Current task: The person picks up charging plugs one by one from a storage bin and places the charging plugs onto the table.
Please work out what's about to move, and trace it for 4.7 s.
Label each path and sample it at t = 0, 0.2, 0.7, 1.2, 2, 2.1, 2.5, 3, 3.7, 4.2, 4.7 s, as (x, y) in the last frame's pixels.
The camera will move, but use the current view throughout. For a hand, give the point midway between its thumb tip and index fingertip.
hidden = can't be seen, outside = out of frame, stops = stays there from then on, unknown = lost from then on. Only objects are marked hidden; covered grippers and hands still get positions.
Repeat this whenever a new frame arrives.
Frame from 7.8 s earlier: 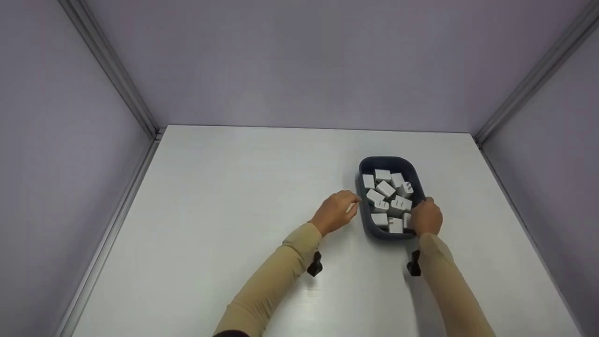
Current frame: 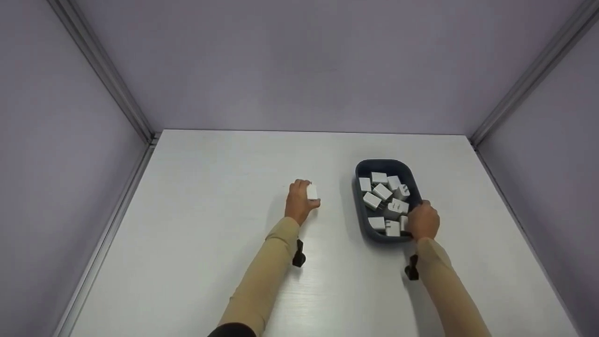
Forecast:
white charging plug: (312, 192) (308, 190) (301, 186) (287, 182) (270, 182) stops
left hand: (316, 190) (312, 189) (303, 184) (290, 181) (272, 183) (271, 183) (271, 184) (272, 183) (273, 183) (280, 182) (302, 183)

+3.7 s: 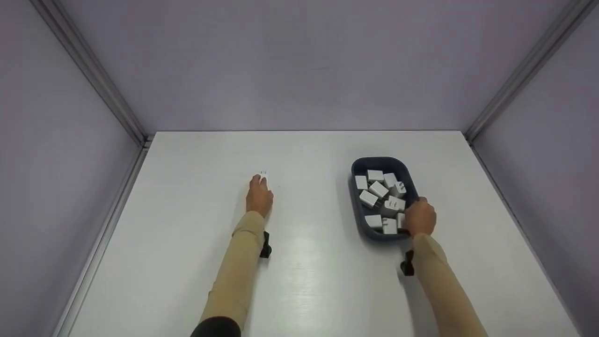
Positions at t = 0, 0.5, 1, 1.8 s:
left hand: (269, 184) (275, 182) (298, 182) (330, 188)

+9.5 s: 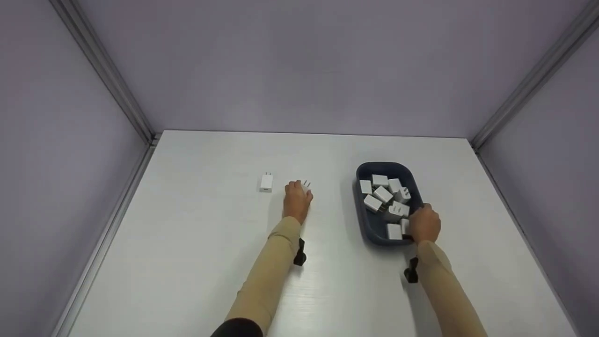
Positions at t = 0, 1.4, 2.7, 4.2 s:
white charging plug: (303, 189) (294, 186) (279, 179) (279, 183)
left hand: (305, 186) (298, 191) (288, 187) (315, 195)

